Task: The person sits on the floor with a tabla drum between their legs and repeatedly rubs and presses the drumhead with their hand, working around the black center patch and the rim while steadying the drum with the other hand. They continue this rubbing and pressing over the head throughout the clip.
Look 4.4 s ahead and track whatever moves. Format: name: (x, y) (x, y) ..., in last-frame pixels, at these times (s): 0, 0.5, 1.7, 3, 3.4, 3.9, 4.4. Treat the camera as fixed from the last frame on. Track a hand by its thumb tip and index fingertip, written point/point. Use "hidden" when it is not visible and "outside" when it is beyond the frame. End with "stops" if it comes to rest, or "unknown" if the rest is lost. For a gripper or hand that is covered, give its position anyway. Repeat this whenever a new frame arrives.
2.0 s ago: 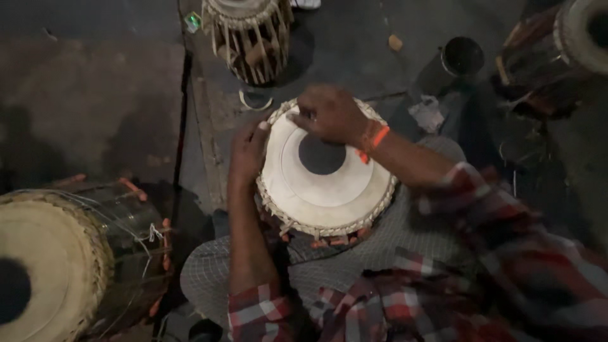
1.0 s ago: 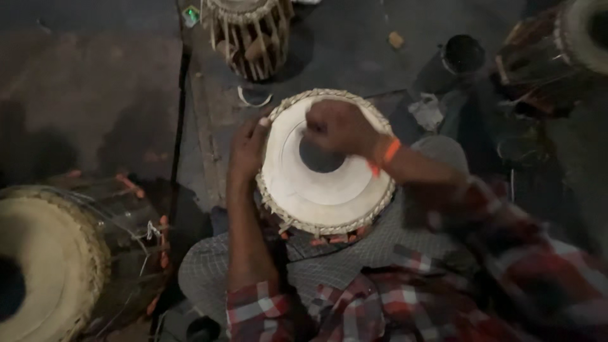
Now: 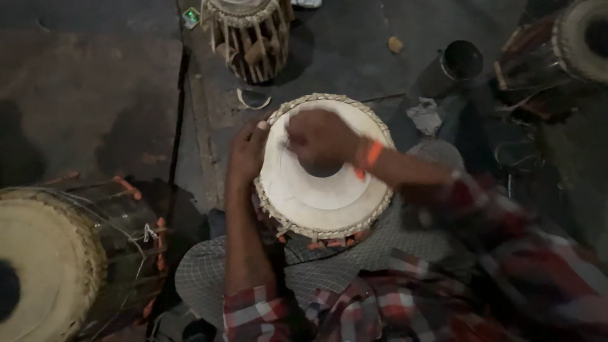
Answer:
small white chalk piece: (286, 141) (276, 133) (288, 219) (296, 126) (300, 116) hidden hidden
right hand: (283, 148)/(297, 139) (273, 144)/(284, 131) (286, 212)/(285, 202) (296, 134)/(308, 125) (297, 128)/(312, 120) (300, 135)/(311, 128) (299, 135)/(312, 128)

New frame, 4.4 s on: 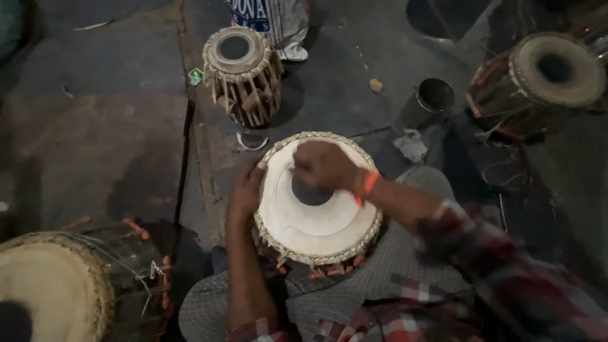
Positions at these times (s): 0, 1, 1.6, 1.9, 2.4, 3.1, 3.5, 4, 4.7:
small white chalk piece: hidden hidden (304, 148) (303, 232) (296, 221) (286, 177) (286, 145) (283, 168) (293, 153)
right hand: (293, 172)/(304, 166) (297, 183)/(310, 178) (300, 168)/(315, 158) (294, 241)/(302, 229) (285, 232)/(297, 219) (285, 193)/(297, 181) (282, 158)/(300, 153) (283, 174)/(299, 167) (289, 165)/(304, 158)

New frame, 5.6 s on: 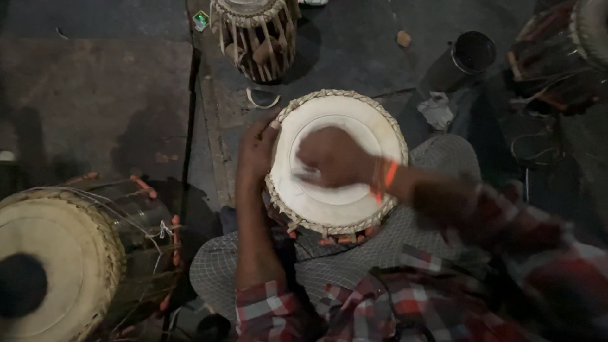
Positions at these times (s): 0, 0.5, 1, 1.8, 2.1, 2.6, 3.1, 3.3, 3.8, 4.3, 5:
small white chalk piece: (307, 171) (300, 157) (296, 160) hidden hidden hidden (303, 170) (303, 137) (305, 131) (306, 113) (323, 184)
left hand: (277, 123)/(279, 110) (278, 123)/(279, 109) (277, 122)/(280, 110) (277, 124)/(267, 102) (278, 123)/(267, 100) (277, 123)/(264, 100) (278, 126)/(279, 116) stops
right hand: (299, 181)/(313, 167) (298, 169)/(311, 156) (294, 173)/(304, 155) (299, 156)/(311, 150) (305, 185)/(322, 178) (302, 187)/(317, 178) (303, 179)/(318, 172) (303, 145)/(316, 141) (304, 143)/(320, 138) (307, 132)/(319, 125) (315, 190)/(327, 177)

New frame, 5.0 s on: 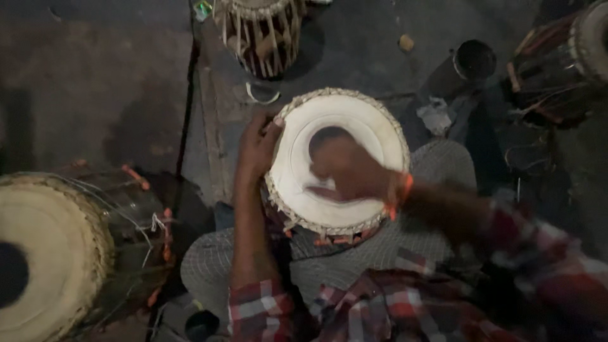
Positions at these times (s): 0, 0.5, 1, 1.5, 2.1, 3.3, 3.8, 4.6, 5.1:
small white chalk piece: (322, 183) (315, 169) (309, 178) (305, 176) (314, 227) (298, 113) (289, 112) (299, 200) (301, 201)
right hand: (314, 189)/(327, 176) (312, 175)/(326, 165) (306, 187)/(310, 165) (298, 191)/(305, 167) (314, 235)/(316, 214) (293, 128)/(309, 119) (278, 131)/(302, 119) (294, 213)/(294, 194) (295, 216)/(301, 197)

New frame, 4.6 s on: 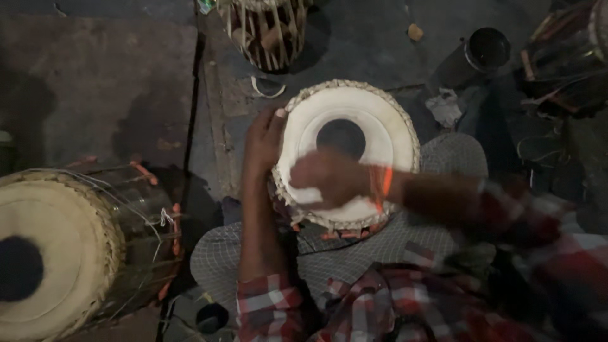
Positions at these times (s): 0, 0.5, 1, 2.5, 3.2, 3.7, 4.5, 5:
tabla drum with bright white head: (345, 158) (346, 158) (345, 158) (343, 158) (342, 159) (339, 159) (333, 155) (334, 154)
small white chalk piece: (306, 195) (308, 196) (302, 191) (326, 192) (334, 99) (330, 119) (319, 118) (312, 117)
left hand: (281, 113)/(284, 109) (281, 114)/(283, 109) (281, 115)/(285, 109) (286, 116)/(287, 107) (273, 112)/(255, 125) (288, 115)/(288, 97) (283, 122)/(275, 94) (282, 122)/(283, 98)
right hand: (301, 207)/(302, 188) (302, 210)/(309, 191) (299, 204)/(293, 183) (318, 198)/(325, 185) (315, 115)/(328, 101) (323, 129)/(330, 121) (310, 137)/(324, 130) (305, 126)/(320, 118)

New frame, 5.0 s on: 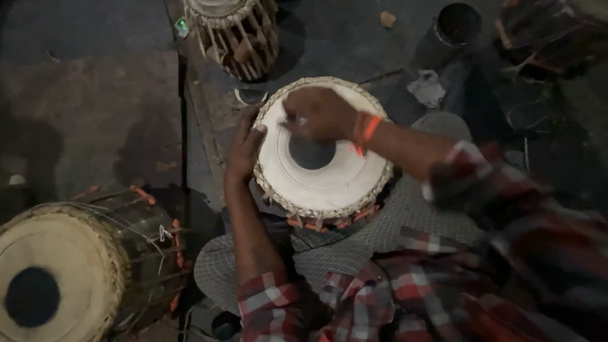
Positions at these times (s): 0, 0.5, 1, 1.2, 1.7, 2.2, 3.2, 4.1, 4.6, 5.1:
small white chalk piece: (288, 120) (288, 101) (279, 98) (295, 195) (298, 202) (294, 200) hidden hidden (309, 184) (314, 206)
left hand: (263, 129)/(262, 106) (261, 126)/(262, 108) (254, 125)/(257, 102) (257, 124)/(257, 99) (255, 123)/(254, 100) (252, 128)/(256, 105) (471, 238)/(492, 208) (250, 122)/(252, 111) (251, 126)/(253, 123) (250, 126)/(252, 126)
right hand: (282, 130)/(295, 120) (283, 115)/(298, 106) (273, 119)/(287, 105) (294, 209)/(294, 186) (290, 193)/(295, 177) (288, 196)/(291, 177) (265, 125)/(280, 117) (290, 168)/(287, 149) (304, 191)/(307, 177) (310, 213)/(312, 195)

